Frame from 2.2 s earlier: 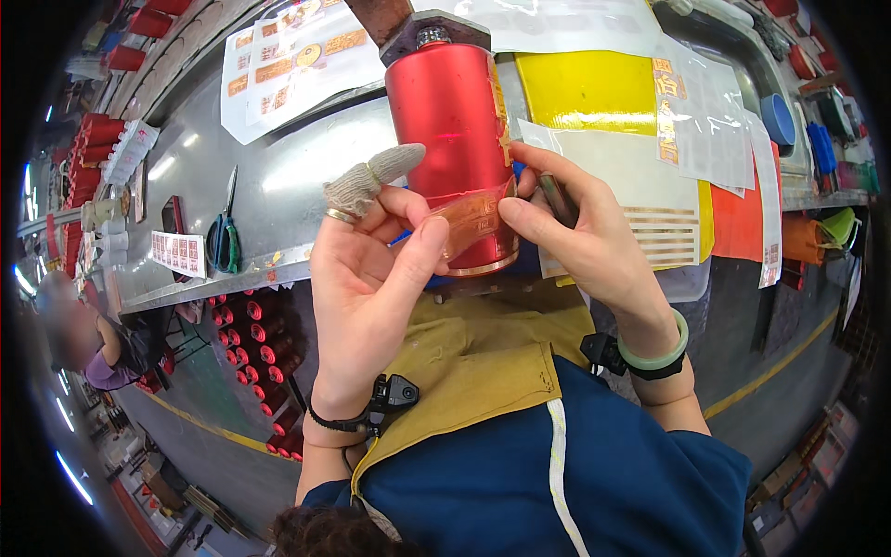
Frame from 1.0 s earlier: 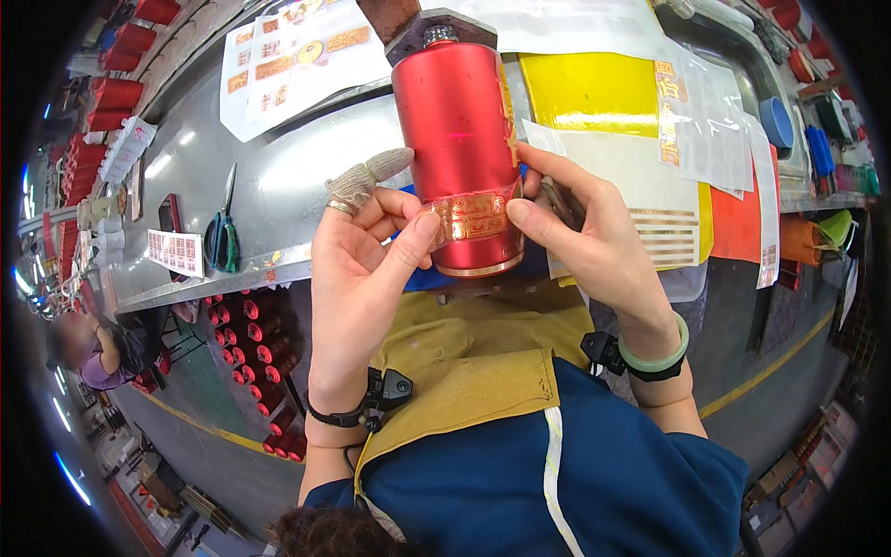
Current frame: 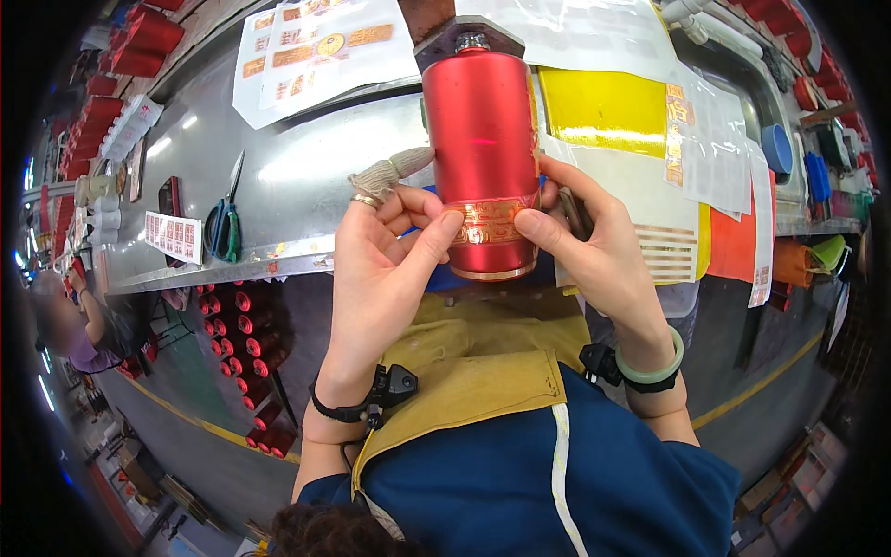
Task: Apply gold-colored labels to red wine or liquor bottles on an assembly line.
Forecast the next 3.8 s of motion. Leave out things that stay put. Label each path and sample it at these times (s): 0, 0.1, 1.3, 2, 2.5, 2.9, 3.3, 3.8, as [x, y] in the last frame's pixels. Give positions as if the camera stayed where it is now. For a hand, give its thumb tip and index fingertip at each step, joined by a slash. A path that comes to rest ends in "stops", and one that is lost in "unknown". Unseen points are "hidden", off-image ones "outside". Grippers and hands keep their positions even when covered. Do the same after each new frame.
dark green scraper card: [574, 212] [574, 211] [563, 218] [548, 185] [533, 155] [599, 163] [600, 219] [588, 222]
gold label strip with round medallion: [490, 220] [491, 220] [498, 219] [513, 213] [495, 214] stops
left hand: [456, 216]/[432, 171] [457, 217]/[429, 156] [484, 255]/[454, 180] [493, 252]/[438, 171] [477, 258]/[428, 179] [491, 268]/[429, 166] [471, 228]/[432, 145] [487, 242]/[432, 143]
right hand: [514, 222]/[530, 167] [516, 221]/[532, 165] [572, 216]/[559, 185] [505, 268]/[475, 250] [545, 193]/[519, 172] [616, 162]/[625, 127] [541, 214]/[555, 167] [538, 217]/[545, 174]

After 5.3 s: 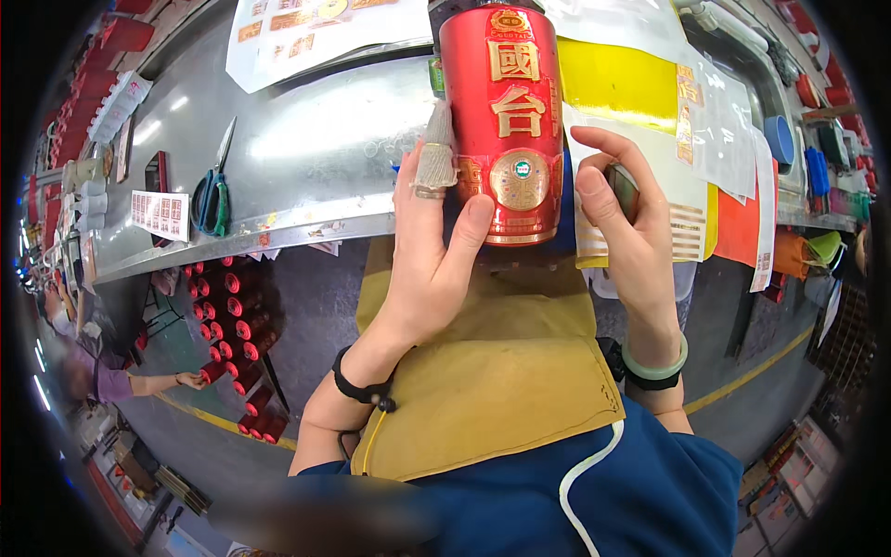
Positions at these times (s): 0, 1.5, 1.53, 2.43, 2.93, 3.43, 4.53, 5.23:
dark green scraper card: [621, 192] [595, 205] [594, 206] [592, 207] [596, 223] [609, 214] [608, 179] [602, 206]
gold label strip with round medallion: [519, 178] [501, 181] [501, 181] [501, 176] [491, 179] [492, 180] [505, 177] [518, 177]
left hand: [488, 206]/[444, 130] [508, 225]/[453, 131] [508, 226]/[453, 131] [525, 204]/[440, 98] [520, 194]/[440, 94] [536, 198]/[452, 94] [525, 215]/[444, 105] [502, 225]/[461, 142]
right hand: [576, 172]/[571, 138] [529, 204]/[564, 146] [530, 205]/[563, 146] [575, 206]/[585, 148] [577, 224]/[598, 193] [592, 211]/[607, 183] [624, 171]/[617, 130] [536, 215]/[564, 151]

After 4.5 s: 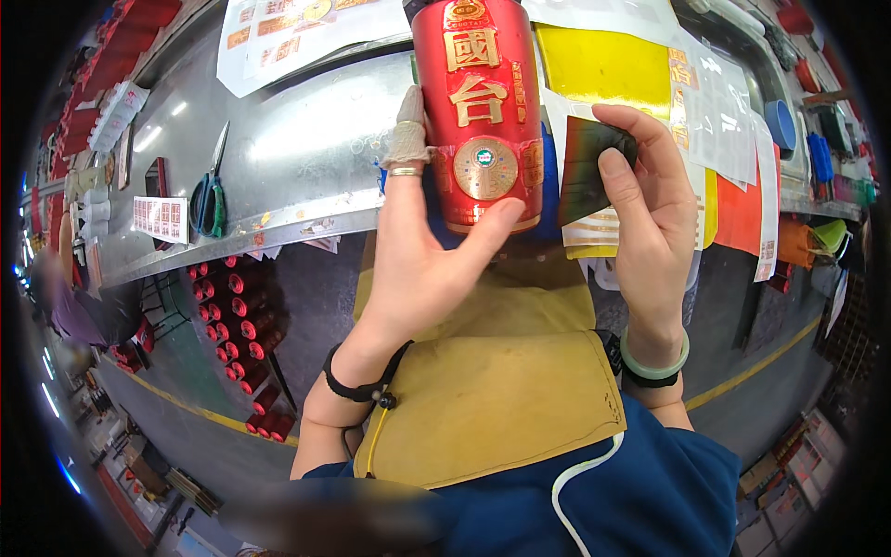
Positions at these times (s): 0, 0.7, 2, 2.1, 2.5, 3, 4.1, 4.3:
dark green scraper card: [590, 164] [587, 193] [607, 170] [606, 171] [575, 180] [594, 165] [652, 155] [621, 136]
gold label strip with round medallion: [484, 167] [500, 167] [495, 164] [494, 165] [493, 163] [492, 166] [463, 167] [465, 167]
left hand: [506, 205]/[420, 98] [487, 217]/[439, 135] [470, 196]/[418, 117] [464, 194]/[414, 116] [463, 199]/[410, 116] [481, 250]/[467, 209] [471, 221]/[481, 198] [505, 208]/[502, 155]
right hand: [606, 156]/[597, 113] [517, 204]/[547, 138] [564, 157]/[559, 129] [561, 160]/[558, 131] [509, 191]/[542, 125] [543, 157]/[544, 121] [625, 146]/[609, 111] [628, 121]/[631, 70]

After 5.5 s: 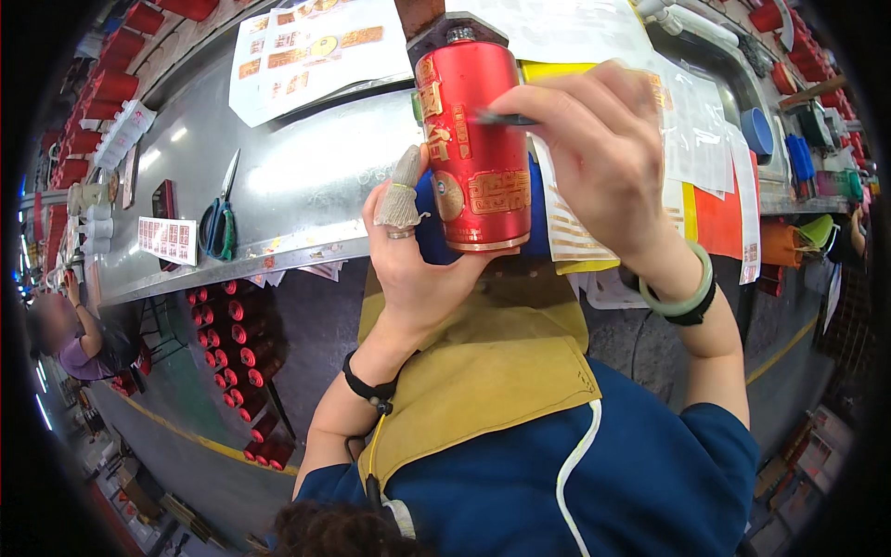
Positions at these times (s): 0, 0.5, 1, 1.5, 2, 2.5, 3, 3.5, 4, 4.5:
dark green scraper card: [504, 120] [560, 151] [578, 136] [564, 141] [535, 166] [543, 143] [545, 233] [540, 216] [537, 236] [473, 171]
gold label strip with round medallion: [471, 194] [479, 195] [484, 197] [485, 193] [479, 194] [482, 190] [486, 193] [483, 196] [503, 194] [462, 196]
left hand: [503, 234]/[426, 157] [477, 241]/[456, 204] [471, 236]/[477, 207] [479, 234]/[498, 212] [505, 230]/[428, 165] [499, 228]/[445, 157] [483, 232]/[437, 158] [483, 234]/[436, 160] [489, 227]/[441, 154] [493, 229]/[413, 140]
right hand: [518, 160]/[496, 137] [575, 160]/[566, 140] [580, 143]/[591, 118] [564, 150]/[573, 124] [557, 181]/[540, 161] [574, 148]/[556, 143] [572, 239]/[548, 230] [551, 263]/[531, 238] [564, 246]/[541, 221] [520, 189]/[505, 177]

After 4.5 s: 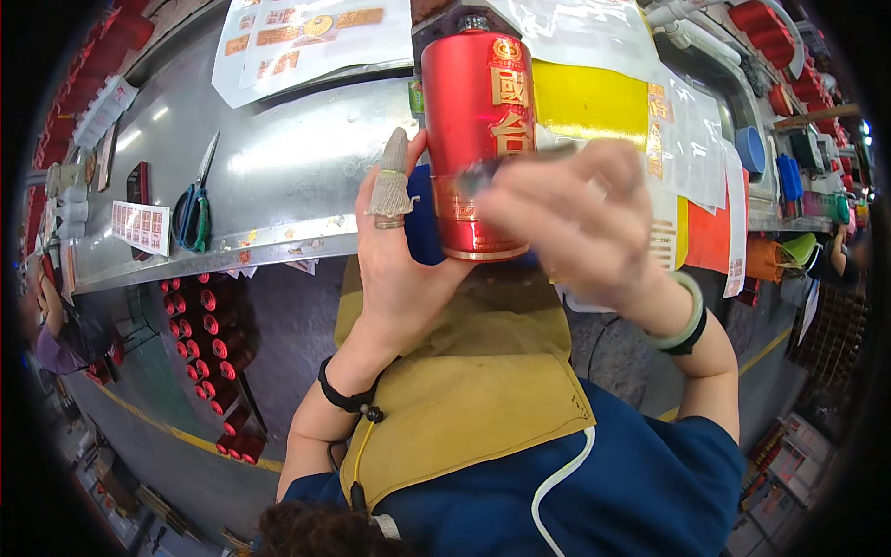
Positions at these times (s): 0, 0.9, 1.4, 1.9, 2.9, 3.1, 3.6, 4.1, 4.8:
dark green scraper card: [476, 175] [626, 161] [620, 162] [605, 165] [508, 172] [475, 282] [539, 144] [555, 179] [575, 227]
gold label strip with round medallion: [457, 199] [498, 200] [493, 201] [486, 202] [488, 202] [486, 200] [490, 198] [505, 201] [497, 196]
left hand: [486, 234]/[409, 136] [474, 235]/[462, 173] [478, 248]/[466, 168] [493, 238]/[508, 177] [472, 232]/[435, 157] [475, 235]/[431, 152] [481, 240]/[424, 146] [488, 237]/[430, 141] [460, 240]/[402, 146]
right hand: [524, 198]/[511, 186] [613, 163]/[639, 135] [614, 163]/[637, 136] [598, 168]/[621, 137] [530, 198]/[520, 173] [521, 254]/[503, 232] [551, 175]/[534, 159] [511, 262]/[489, 238] [569, 220]/[577, 185]

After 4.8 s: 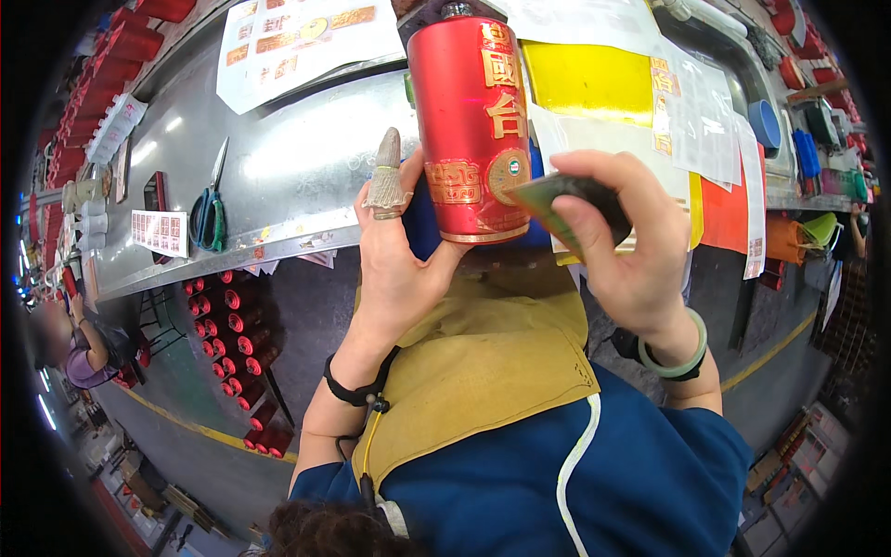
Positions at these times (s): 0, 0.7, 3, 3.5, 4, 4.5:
dark green scraper card: [568, 203] [600, 202] [605, 191] [584, 162] [594, 160] [471, 156]
gold label strip with round medallion: [494, 178] [503, 177] [465, 180] [490, 179] [476, 180] [476, 187]
left hand: [463, 225]/[394, 136] [479, 230]/[491, 220] [478, 230]/[512, 223] [477, 222]/[482, 157] [484, 221]/[465, 180] [494, 213]/[414, 131]
right hand: [562, 196]/[565, 159] [602, 180]/[616, 149] [609, 166]/[619, 148] [595, 146]/[595, 115] [603, 149]/[611, 108] [506, 176]/[490, 147]

